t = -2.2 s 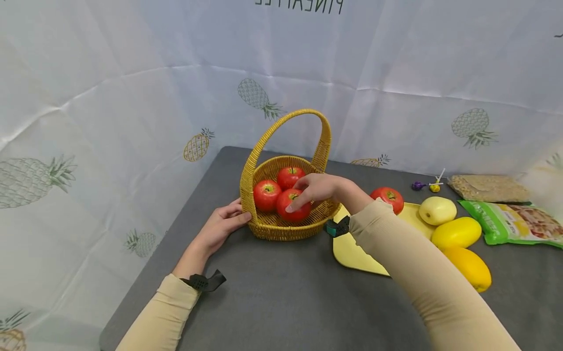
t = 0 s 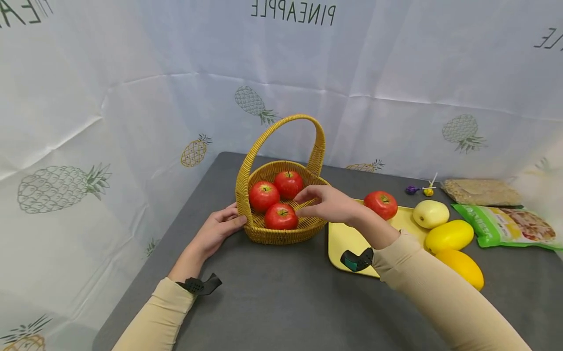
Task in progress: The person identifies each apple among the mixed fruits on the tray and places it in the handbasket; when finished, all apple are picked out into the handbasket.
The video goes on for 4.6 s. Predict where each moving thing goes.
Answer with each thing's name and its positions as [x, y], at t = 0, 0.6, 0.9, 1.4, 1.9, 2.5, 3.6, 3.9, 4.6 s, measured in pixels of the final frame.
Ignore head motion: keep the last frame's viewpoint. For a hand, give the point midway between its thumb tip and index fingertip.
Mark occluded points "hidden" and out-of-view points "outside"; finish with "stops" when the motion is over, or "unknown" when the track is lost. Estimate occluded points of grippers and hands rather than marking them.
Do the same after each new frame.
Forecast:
right hand: [296, 209] [318, 207] [326, 208] [339, 207] [352, 206] [364, 202] [387, 198] [388, 199] [383, 202]

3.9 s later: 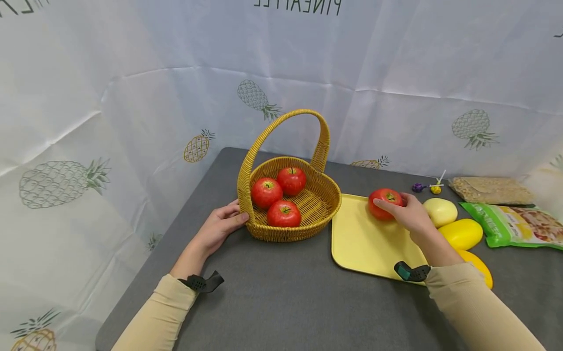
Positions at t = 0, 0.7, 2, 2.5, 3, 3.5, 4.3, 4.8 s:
red apple: [385, 204] [385, 204] [367, 198] [355, 191] [344, 190] [336, 190] [320, 198] [314, 201]
right hand: [393, 197] [389, 200] [368, 194] [359, 186] [347, 186] [338, 186] [320, 193] [312, 198]

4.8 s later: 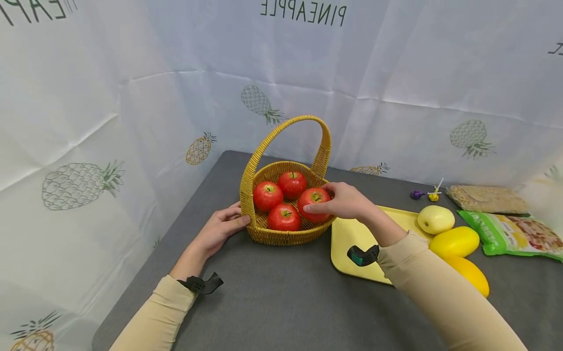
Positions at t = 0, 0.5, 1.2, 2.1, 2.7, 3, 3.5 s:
right hand: [313, 202] [310, 200] [309, 203] [311, 200] [327, 197] [341, 196] [362, 208]

